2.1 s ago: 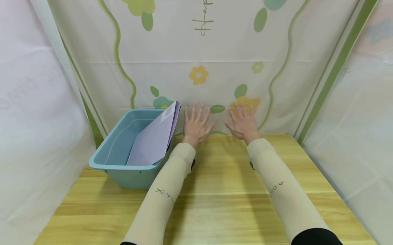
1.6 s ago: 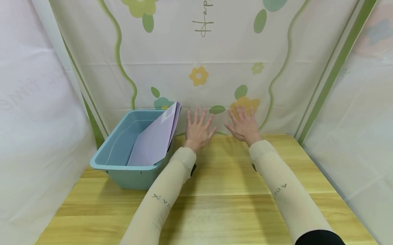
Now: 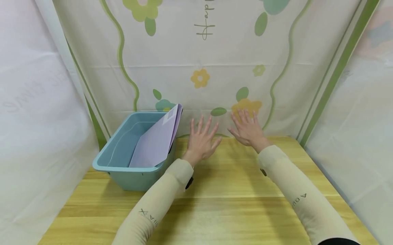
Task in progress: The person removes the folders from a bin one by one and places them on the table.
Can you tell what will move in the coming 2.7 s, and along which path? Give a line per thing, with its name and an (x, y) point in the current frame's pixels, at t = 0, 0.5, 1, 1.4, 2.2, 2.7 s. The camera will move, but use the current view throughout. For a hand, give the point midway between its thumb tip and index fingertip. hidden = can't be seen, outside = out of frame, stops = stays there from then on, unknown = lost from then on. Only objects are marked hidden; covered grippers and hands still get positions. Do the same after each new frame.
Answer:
left hand: (220, 131) (220, 133) (220, 135) (219, 136) (219, 141) (218, 143)

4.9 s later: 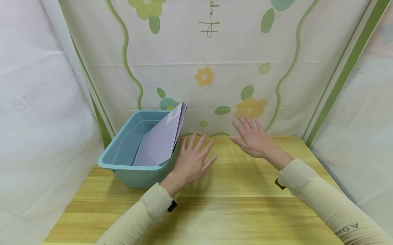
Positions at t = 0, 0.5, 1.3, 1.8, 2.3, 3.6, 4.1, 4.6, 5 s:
left hand: (215, 150) (213, 152) (212, 158) (211, 162) (210, 166) (175, 156) (158, 157) (147, 160) (141, 162)
right hand: (233, 130) (230, 131) (228, 133) (227, 133) (225, 134) (218, 135) (212, 134) (208, 134) (203, 135)

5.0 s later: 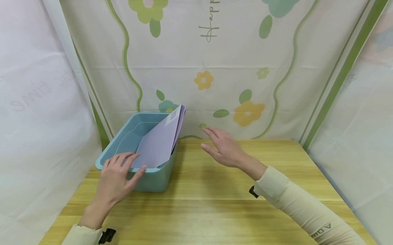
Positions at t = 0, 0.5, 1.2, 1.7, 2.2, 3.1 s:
left hand: (140, 164) (135, 166) (134, 168) (131, 173) stops
right hand: (202, 137) (194, 138) (182, 140) (176, 139) (174, 141) (171, 141)

